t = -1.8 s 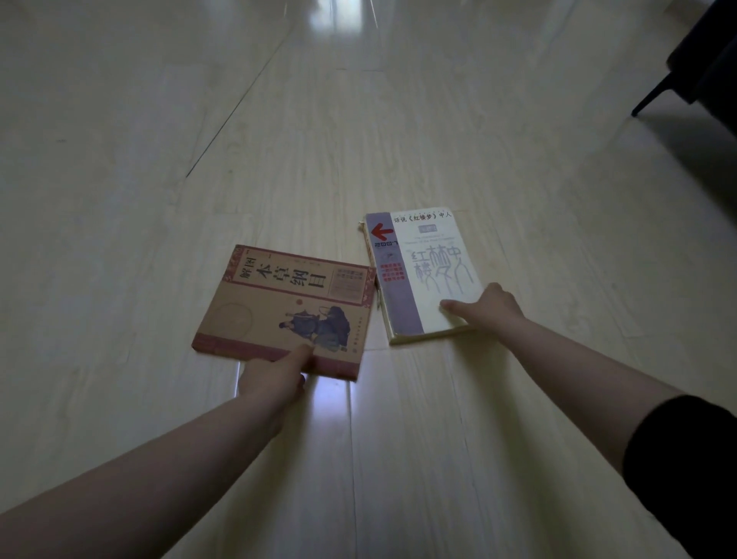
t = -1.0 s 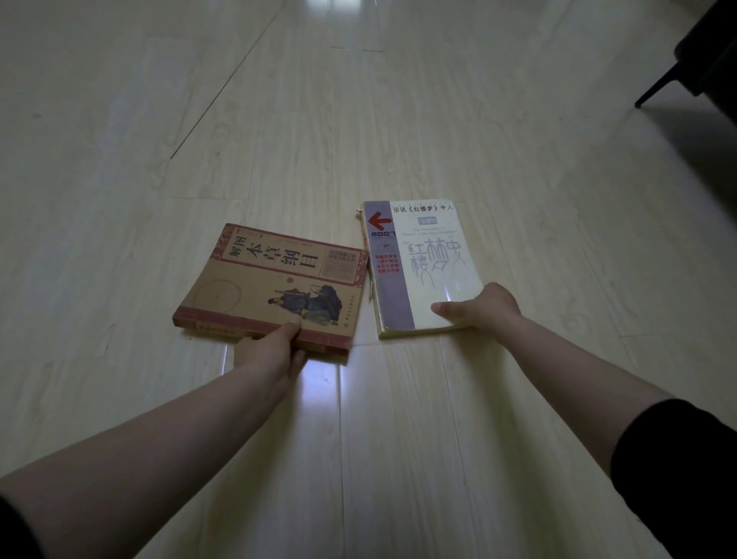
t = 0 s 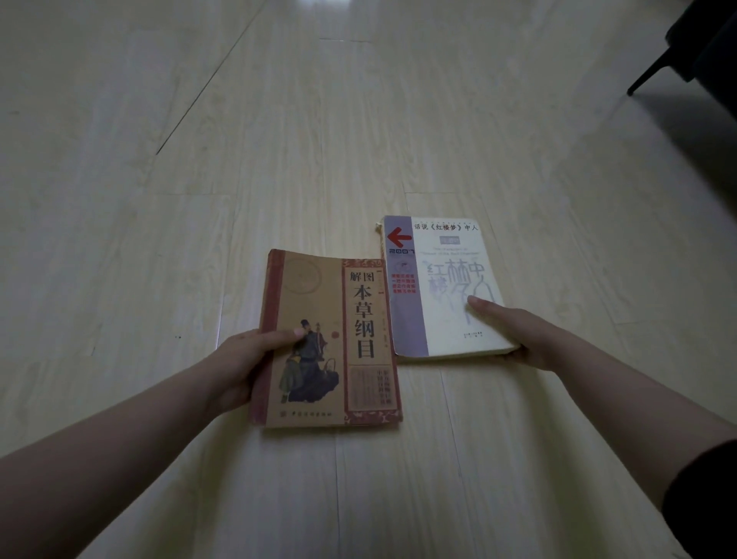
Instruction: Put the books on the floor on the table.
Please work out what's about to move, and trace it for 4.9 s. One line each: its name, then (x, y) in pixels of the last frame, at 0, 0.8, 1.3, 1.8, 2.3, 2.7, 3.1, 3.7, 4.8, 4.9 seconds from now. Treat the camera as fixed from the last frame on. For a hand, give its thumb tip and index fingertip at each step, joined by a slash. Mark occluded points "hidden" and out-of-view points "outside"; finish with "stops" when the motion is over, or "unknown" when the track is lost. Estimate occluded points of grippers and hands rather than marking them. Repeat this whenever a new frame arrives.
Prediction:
brown book with robed figure: (327, 341) (354, 301) outside hidden hidden hidden hidden hidden hidden hidden
cream book with purple stripe: (444, 287) (484, 277) hidden hidden hidden hidden hidden hidden hidden hidden
left hand: (309, 340)/(308, 340) (341, 289)/(329, 286) (687, 139)/(649, 124) unknown
right hand: (466, 304)/(463, 320) (501, 307)/(510, 298) outside unknown

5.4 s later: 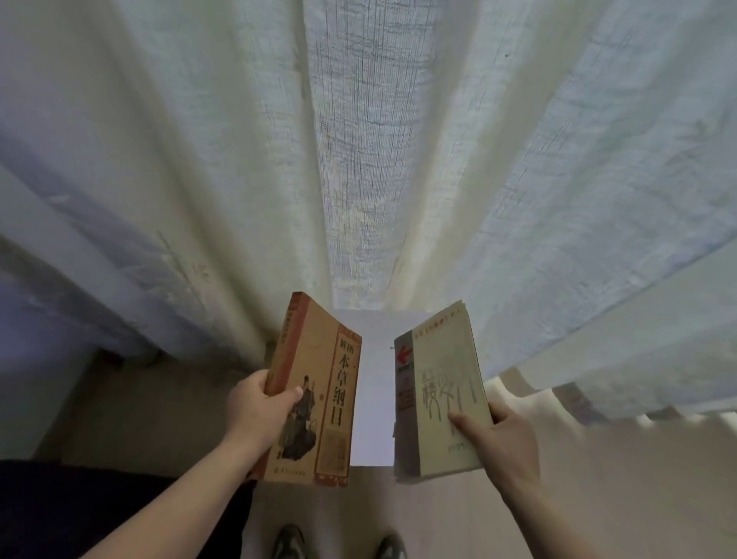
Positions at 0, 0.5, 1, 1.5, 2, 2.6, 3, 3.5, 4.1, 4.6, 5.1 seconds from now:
brown book with robed figure: (311, 394) (339, 392) (334, 388) (322, 412) (323, 391) (316, 413) stops
cream book with purple stripe: (440, 394) (435, 401) (415, 449) (420, 489) (418, 475) (420, 442) (426, 445) (432, 438) (436, 500) (434, 493) (367, 507)
left hand: (299, 380)/(296, 376) (328, 386)/(325, 383) (316, 401)/(314, 392) (305, 433)/(307, 426) (304, 403)/(290, 392) (339, 444)/(336, 428) (380, 457)/(379, 440) (416, 449)/(408, 426) (410, 506)/(404, 478) (368, 476)/(366, 457) (301, 461)/(317, 456)
right hand: (452, 412)/(458, 405) (447, 409)/(454, 404) (435, 429)/(441, 431) (439, 464)/(446, 461) (438, 454)/(444, 452) (440, 431)/(450, 434) (463, 449)/(473, 435) (465, 444)/(462, 450) (471, 495)/(453, 485) (469, 479)/(461, 489) (357, 480)/(372, 469)

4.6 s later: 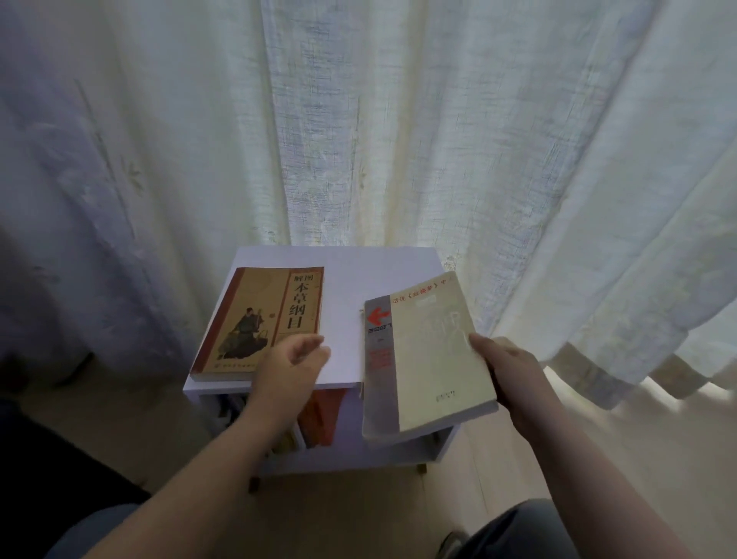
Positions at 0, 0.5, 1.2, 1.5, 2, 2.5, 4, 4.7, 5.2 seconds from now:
cream book with purple stripe: (424, 357) (325, 338) (318, 354) (338, 347) (382, 347) (393, 344) (358, 345) (392, 302) (416, 307)
left hand: (327, 343)/(325, 332) (226, 316)/(255, 335) (258, 304)/(287, 313) (284, 313)/(296, 310) (328, 293)/(336, 297) (344, 288)/(358, 296) (288, 310)/(303, 311) (365, 241)/(373, 247) (409, 258)/(409, 268)
right hand: (469, 335)/(462, 362) (305, 308)/(329, 311) (356, 318)/(355, 339) (389, 312)/(384, 335) (462, 323)/(445, 346) (475, 299)/(435, 338) (422, 310)/(409, 336) (457, 293)/(439, 300) (495, 303)/(484, 313)

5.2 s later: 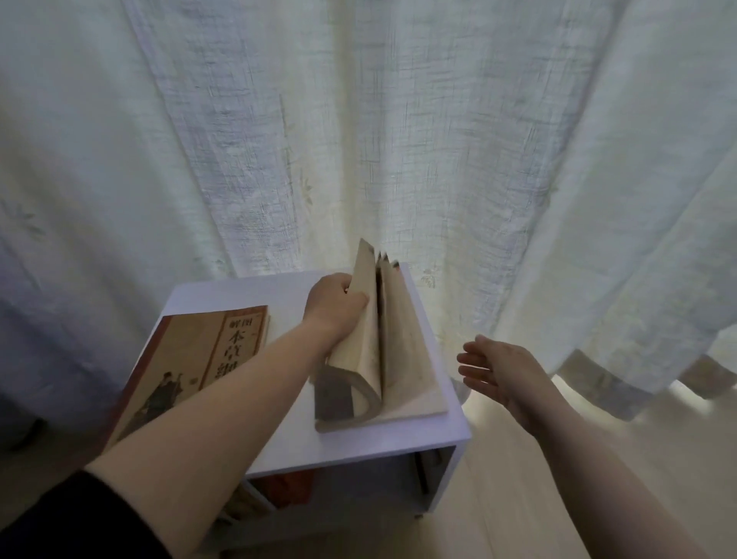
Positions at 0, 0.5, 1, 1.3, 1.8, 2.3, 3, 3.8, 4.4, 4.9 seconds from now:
cream book with purple stripe: (378, 350) (361, 345) (356, 351) stops
orange physics book: (293, 488) (293, 488) (293, 488) (293, 488) (293, 488) (292, 483) (300, 471) (306, 477) (309, 480) outside
left hand: (359, 294)/(359, 307) (410, 321)/(394, 347) (338, 422)/(346, 410) outside/(279, 546) (269, 552)/(272, 500) (285, 514)/(272, 451) (306, 494)/(293, 456) (296, 486)/(285, 467) (308, 501)/(298, 494) outside
right hand: (474, 340)/(462, 353) (511, 347)/(495, 356) (467, 422)/(447, 424) (402, 538)/(382, 538) outside outside/(352, 552) outside/(364, 556) outside/(362, 550) outside/(371, 548) outside/(376, 549)

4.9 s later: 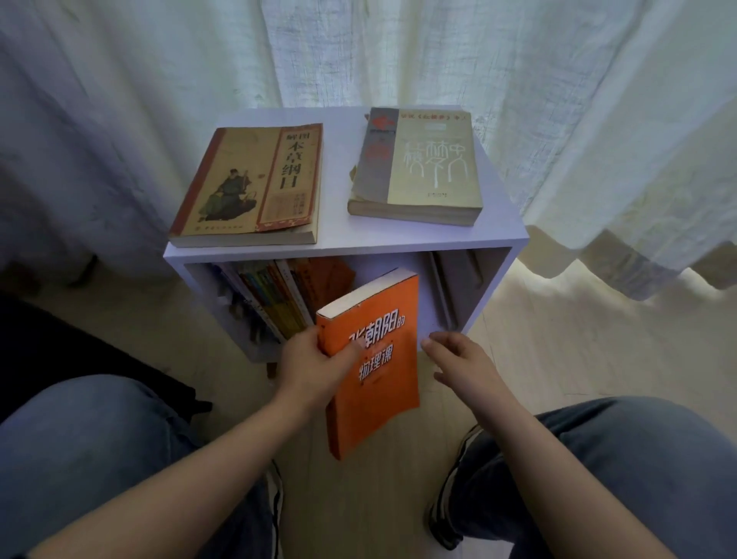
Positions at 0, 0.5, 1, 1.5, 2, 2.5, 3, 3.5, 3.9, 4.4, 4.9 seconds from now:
orange physics book: (372, 362) (397, 290) (361, 195) (283, 184) (269, 195) (324, 197) (313, 194) (289, 180) (385, 218) (400, 303) (381, 406)
left hand: (366, 338)/(357, 324) (321, 206)/(333, 223) (299, 156)/(322, 172) (209, 78)/(269, 152) (210, 166)/(231, 174) (241, 146)/(270, 166) (235, 150)/(261, 163) (221, 112)/(293, 150) (238, 158)/(267, 179) (327, 260)/(327, 263) (342, 386)/(331, 366)
right hand: (421, 334)/(426, 332) (454, 269)/(432, 293) (376, 136)/(403, 194) (311, 116)/(324, 193) (335, 145)/(318, 171) (436, 176)/(414, 198) (419, 140)/(380, 177) (405, 131)/(367, 169) (411, 198)/(415, 201) (444, 296)/(430, 280) (418, 386)/(406, 366)

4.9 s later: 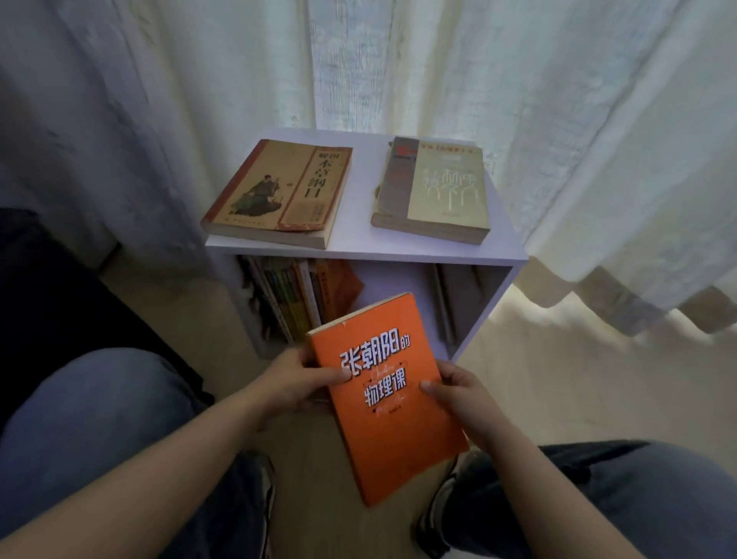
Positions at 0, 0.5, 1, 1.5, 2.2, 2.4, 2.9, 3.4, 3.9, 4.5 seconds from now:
orange physics book: (388, 394) (365, 350) (366, 325) (350, 308) (344, 310) (344, 307) (347, 302) (351, 301) stops
left hand: (353, 375)/(343, 358) (348, 345)/(342, 339) (352, 317)/(351, 321) (340, 310)/(338, 310) (338, 319)/(336, 318) (339, 313)/(339, 318) (330, 317)/(321, 320) (319, 334)/(312, 330) (335, 344)/(328, 330) (520, 158)/(501, 133)
right hand: (420, 384)/(410, 366) (406, 380)/(411, 367) (392, 373)/(390, 371) (361, 380)/(373, 359) (340, 361)/(347, 348) (343, 354)/(351, 337) (349, 341)/(354, 320) (347, 343)/(358, 324) (382, 370)/(397, 341) (597, 152)/(611, 122)

